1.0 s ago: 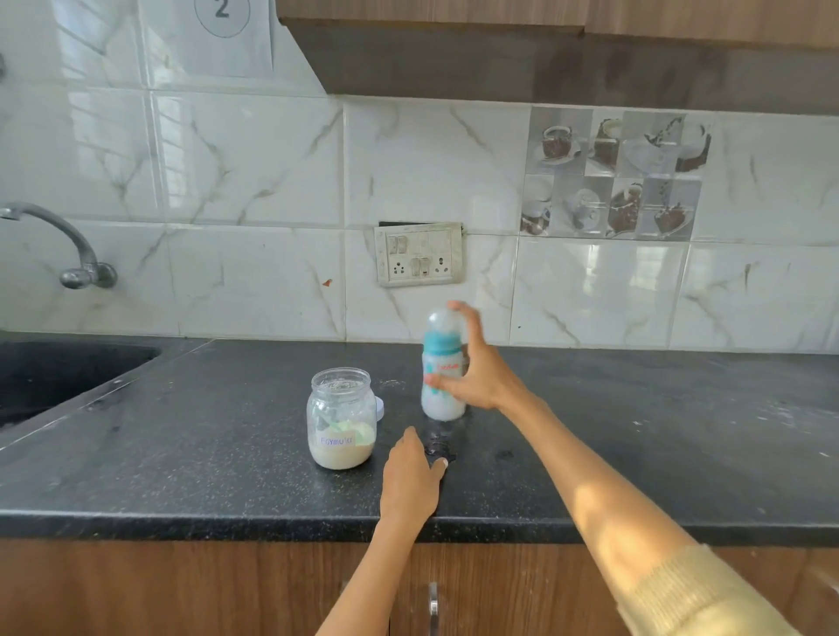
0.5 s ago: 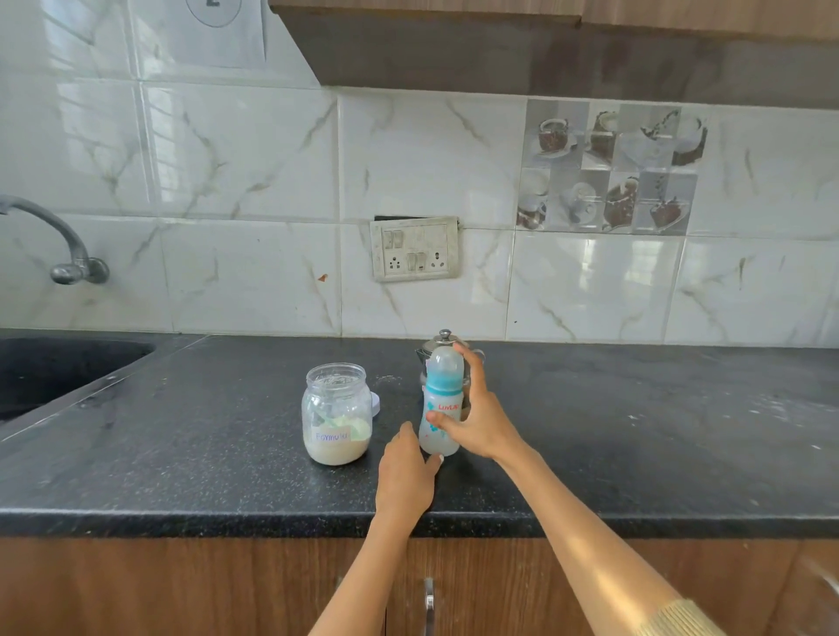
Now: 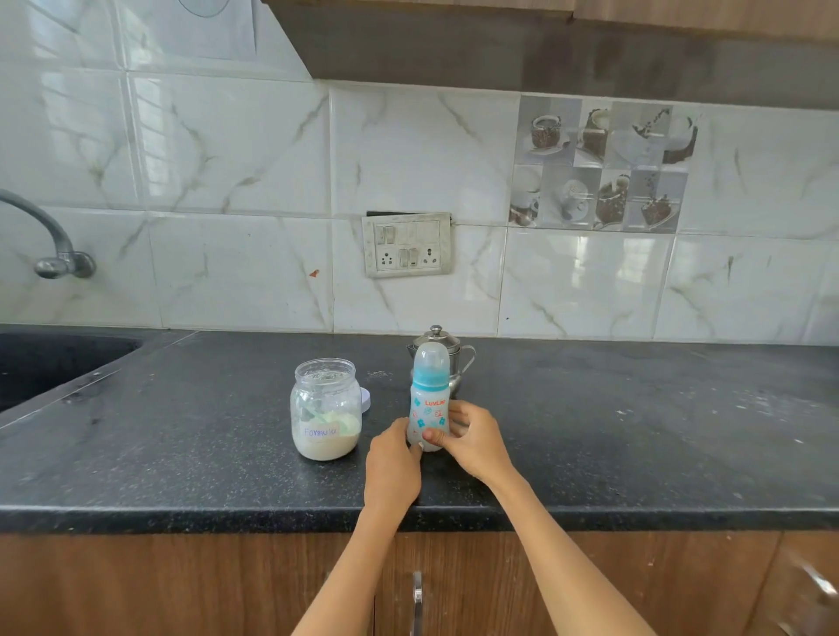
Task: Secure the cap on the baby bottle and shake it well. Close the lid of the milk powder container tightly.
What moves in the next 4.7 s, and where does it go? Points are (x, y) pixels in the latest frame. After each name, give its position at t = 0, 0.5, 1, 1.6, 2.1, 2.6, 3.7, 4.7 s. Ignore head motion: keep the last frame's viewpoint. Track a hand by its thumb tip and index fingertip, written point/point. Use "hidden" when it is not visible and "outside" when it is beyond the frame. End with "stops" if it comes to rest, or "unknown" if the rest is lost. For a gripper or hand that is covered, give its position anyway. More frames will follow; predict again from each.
baby bottle with blue collar: (430, 397) (457, 392) (504, 369) (507, 359) stops
lavender jar lid: (363, 400) (363, 400) (363, 400) (363, 400) hidden hidden (323, 357) (323, 373)
left hand: (419, 437)/(414, 420) (439, 421)/(434, 413) (491, 391)/(483, 384) (492, 389)/(481, 387) (400, 384)/(363, 340) (371, 446)/(292, 405) (362, 448)/(309, 420) (363, 454)/(314, 422)
right hand: (421, 432)/(437, 401) (447, 424)/(464, 398) (497, 392)/(511, 376) (506, 392)/(525, 380) (406, 389)/(432, 369) (359, 399)/(393, 376) (305, 368)/(341, 355) (276, 390)/(350, 362)

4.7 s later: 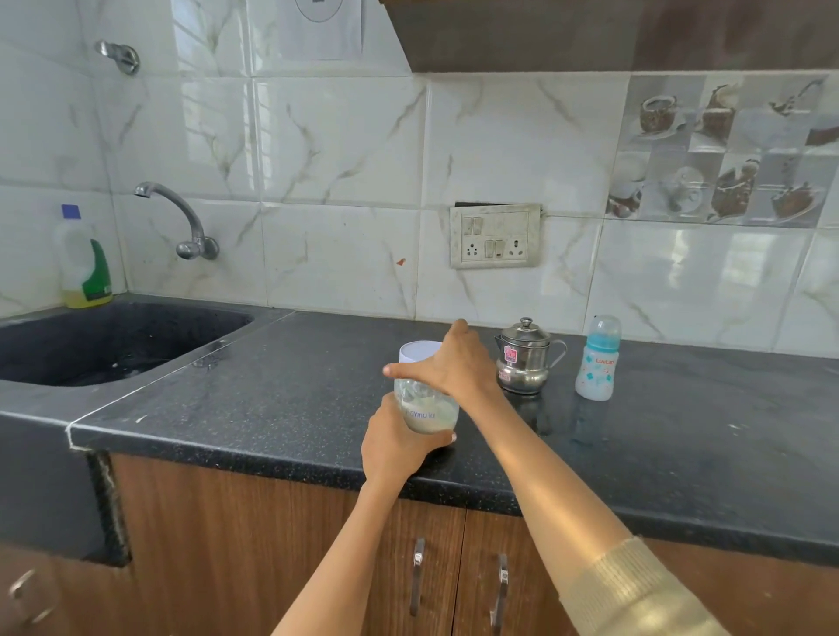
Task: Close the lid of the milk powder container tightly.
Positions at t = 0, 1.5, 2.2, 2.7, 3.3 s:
clear milk powder jar: (426, 395) (427, 395) (427, 399) (447, 366) (451, 351)
lavender jar lid: (423, 354) (429, 359) (429, 358) (449, 333) (453, 321)
left hand: (456, 435)/(410, 400) (454, 433)/(407, 400) (422, 420)/(418, 395) (447, 380)/(438, 367) (450, 365)/(440, 355)
right hand: (383, 366)/(446, 346) (401, 350)/(429, 340) (431, 427)/(450, 393) (453, 383)/(469, 371) (458, 362)/(468, 358)

